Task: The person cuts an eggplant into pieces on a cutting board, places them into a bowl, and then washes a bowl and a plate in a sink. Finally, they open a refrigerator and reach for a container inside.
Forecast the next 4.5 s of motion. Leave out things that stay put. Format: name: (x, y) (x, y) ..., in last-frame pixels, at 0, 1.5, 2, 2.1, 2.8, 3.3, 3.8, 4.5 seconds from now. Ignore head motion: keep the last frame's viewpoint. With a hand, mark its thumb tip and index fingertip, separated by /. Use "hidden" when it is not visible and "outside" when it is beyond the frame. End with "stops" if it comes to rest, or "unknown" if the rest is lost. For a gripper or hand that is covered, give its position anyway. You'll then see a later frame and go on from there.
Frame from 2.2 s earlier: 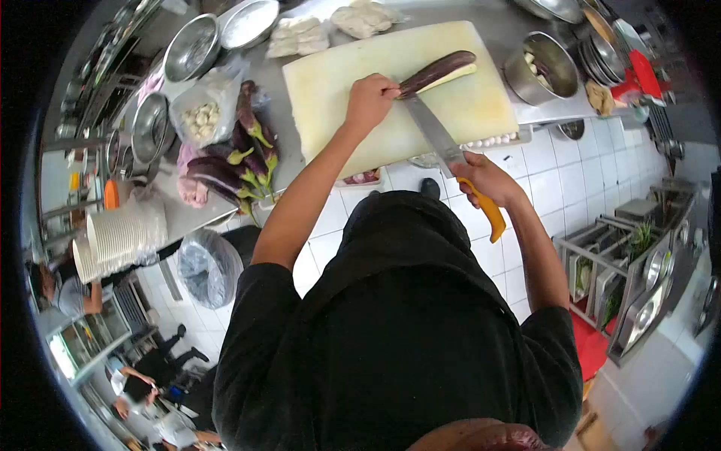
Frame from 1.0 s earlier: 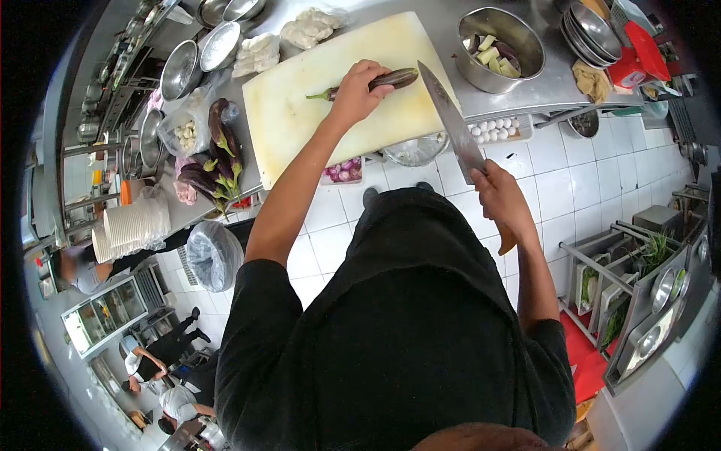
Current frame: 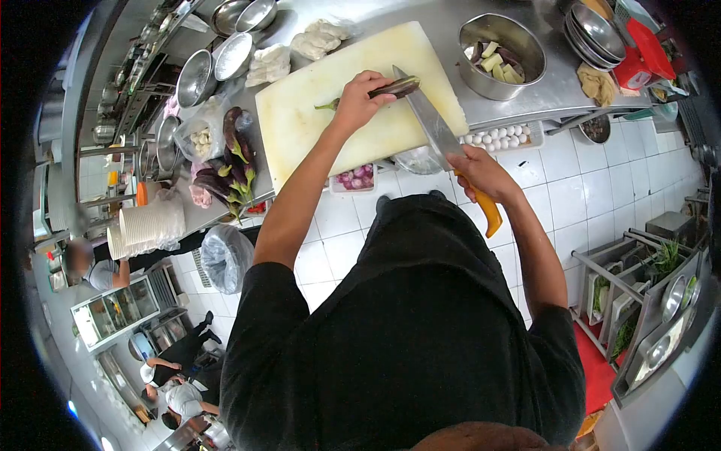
large knife with yellow handle: (448, 147) (410, 161) (392, 160) (392, 161) (462, 158) (439, 148) (422, 126) (404, 147)
long purple eggplant: (383, 92) (370, 104) (367, 101) (366, 101) (365, 97) (362, 103) (357, 107) (348, 111)
left hand: (393, 99)/(391, 83) (343, 114)/(339, 105) (336, 122)/(335, 116) (335, 122)/(333, 117) (370, 109)/(360, 92) (369, 113)/(362, 97) (360, 119)/(352, 102) (352, 127)/(349, 114)
right hand: (450, 157)/(456, 167) (409, 171)/(419, 176) (397, 170)/(404, 176) (396, 173)/(402, 179) (476, 183)/(483, 181) (453, 169)/(460, 162) (434, 143)/(440, 135) (419, 163)/(423, 157)

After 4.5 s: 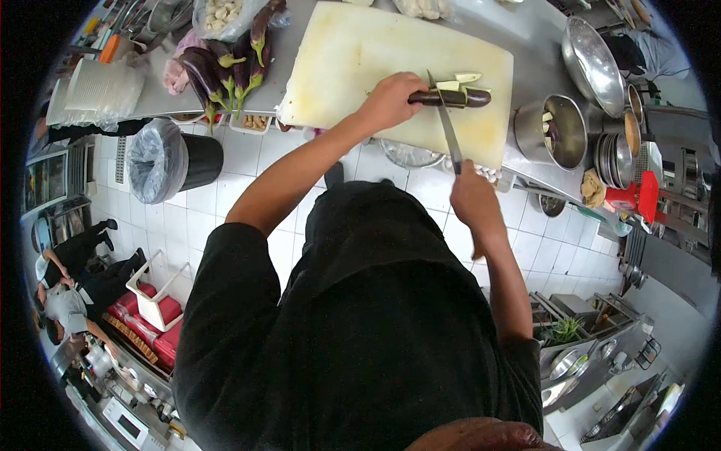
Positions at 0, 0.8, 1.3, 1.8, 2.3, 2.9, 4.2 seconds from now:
large knife with yellow handle: (455, 156) (434, 158) (418, 116) (443, 104) (501, 212) (516, 221) (509, 242)
long purple eggplant: (446, 97) (436, 93) (422, 80) (422, 80) (454, 89) (563, 117) (472, 95)
green eggplant stem: hidden (393, 100) (313, 76) hidden hidden hidden hidden
left hand: (419, 105)/(423, 91) (375, 104)/(380, 99) (299, 92)/(298, 85) (96, 122)/(73, 137) (427, 97)/(444, 69) (584, 120)/(596, 86) (481, 65)/(480, 50)
right hand: (462, 179)/(466, 174) (443, 185)/(447, 183) (422, 138)/(428, 136) (439, 126)/(436, 131) (494, 229)/(487, 232) (512, 241)/(508, 245) (506, 258)/(500, 258)

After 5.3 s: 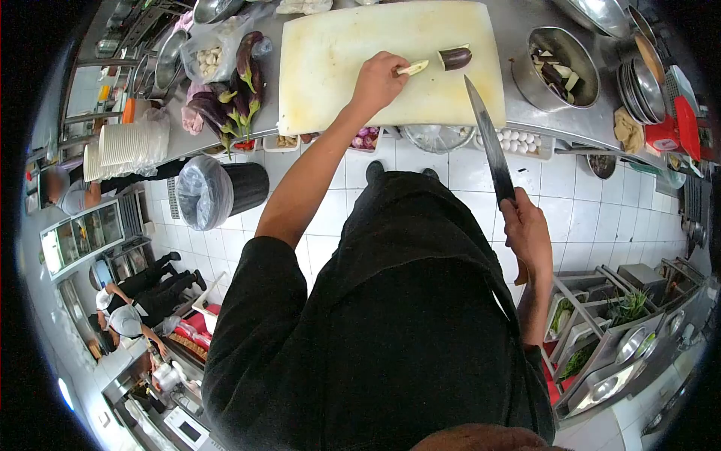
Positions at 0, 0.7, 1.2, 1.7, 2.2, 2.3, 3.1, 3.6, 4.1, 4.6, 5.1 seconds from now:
large knife with yellow handle: (501, 180) (495, 147) (531, 189) (530, 195) (531, 201) (530, 200) (524, 189) (502, 164) (487, 145) (504, 152) (476, 160)
long purple eggplant: (454, 58) (454, 58) (457, 57) (459, 72) (460, 73) (459, 73) (460, 73) (458, 75) (460, 76) (458, 74) (437, 74)
left hand: (405, 76)/(406, 67) (150, 169)/(133, 186) (456, 59)/(448, 51) (452, 67)/(445, 53) (444, 57)/(463, 45) (438, 55)/(460, 46) (459, 78)/(454, 50) (459, 90)/(460, 74) (461, 89)/(462, 75) (437, 64)/(454, 58) (412, 75)/(415, 60)
right hand: (506, 204)/(511, 208) (503, 175)/(502, 179) (529, 213)/(527, 219) (527, 217)/(526, 224) (528, 225)/(527, 233) (527, 224)/(526, 232) (523, 212)/(523, 218) (506, 193)/(511, 193) (495, 173)/(498, 164) (505, 176)/(511, 176) (482, 185)/(489, 181)

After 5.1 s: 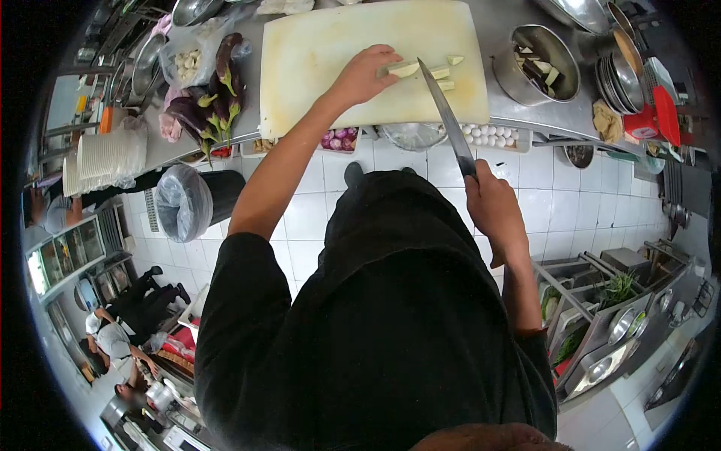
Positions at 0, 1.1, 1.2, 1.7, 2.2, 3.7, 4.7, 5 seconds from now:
large knife with yellow handle: (463, 156) (479, 131) (496, 136) (506, 172) (506, 169) (496, 166) (489, 159) (489, 154)
long purple eggplant: (419, 72) (437, 76) (437, 76) (437, 76) (437, 76) hidden hidden hidden
left hand: (396, 74)/(399, 59) (391, 70)/(392, 51) (412, 79)/(419, 58) (410, 60)/(407, 50) (460, 60)/(458, 51) (456, 83)/(455, 68) outside (232, 54)/(217, 53)
right hand: (470, 180)/(477, 176) (481, 149)/(482, 151) (497, 155)/(496, 159) (506, 190)/(504, 194) (504, 187)/(502, 191) (495, 184)/(492, 187) (487, 179)/(486, 181) (489, 173)/(488, 174)

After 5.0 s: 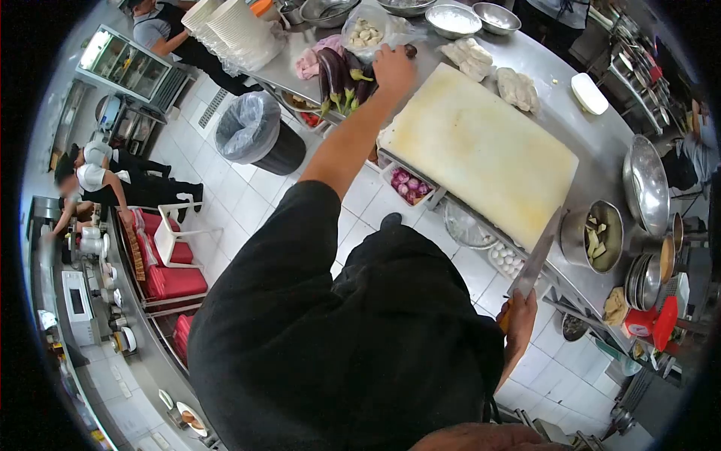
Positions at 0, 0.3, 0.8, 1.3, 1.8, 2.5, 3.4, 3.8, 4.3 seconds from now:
large knife with yellow handle: (526, 277) (528, 274) (533, 276) (533, 265) (525, 273) (525, 267) (507, 244) (505, 241) (499, 267)
curved purple eggplant: (392, 61) (389, 60) (514, 168) (527, 189) (527, 188) (524, 188) (520, 186) stops
left hand: (409, 63)/(400, 52) (399, 62)/(389, 55) (502, 174)/(508, 159) (531, 199)/(540, 188) (532, 196)/(537, 190) (532, 191)/(536, 186) (511, 180)/(514, 175) (492, 174)/(496, 170) (491, 171)/(494, 168)
right hand: (518, 290)/(515, 291) (520, 289)/(519, 288) (527, 286)/(521, 289) (529, 271)/(522, 274) (522, 281)/(513, 284) (524, 270)/(516, 275) (504, 247)/(497, 254) (502, 245)/(496, 250) (498, 278)/(495, 287)

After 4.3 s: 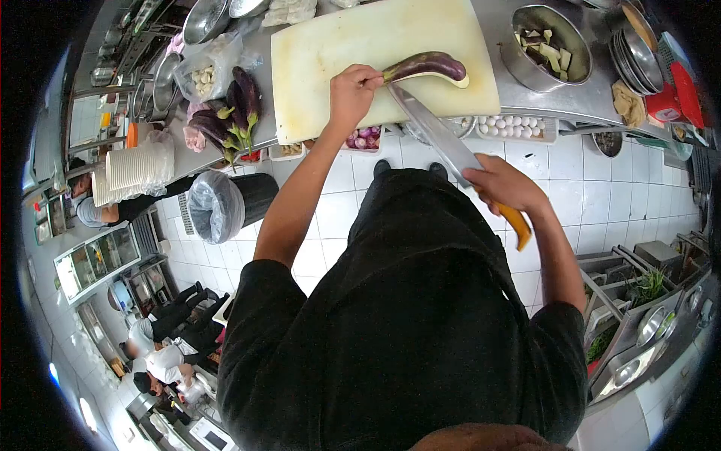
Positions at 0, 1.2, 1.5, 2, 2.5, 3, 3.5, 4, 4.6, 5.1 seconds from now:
large knife with yellow handle: (460, 160) (504, 146) (500, 136) (483, 110) (468, 113) (451, 113) (437, 120) (433, 135) (487, 172) (518, 161)
curved purple eggplant: (425, 65) (431, 57) (429, 53) (424, 49) (416, 53) (415, 55) (408, 55) (401, 58) (403, 45) (406, 40)
left hand: (379, 79)/(379, 73) (443, 64)/(436, 51) (441, 57)/(436, 47) (428, 51)/(427, 42) (411, 59)/(411, 51) (388, 65)/(389, 57) (383, 65)/(383, 59) (367, 72)/(368, 68) (367, 64)/(367, 60) (406, 67)/(396, 42)
right hand: (466, 172)/(472, 181) (509, 171)/(514, 177) (504, 162)/(509, 168) (485, 123)/(487, 131) (467, 123)/(467, 131) (450, 123)/(450, 130) (438, 127)/(440, 134) (434, 142)/(437, 149) (499, 189)/(501, 199) (523, 182)/(528, 192)

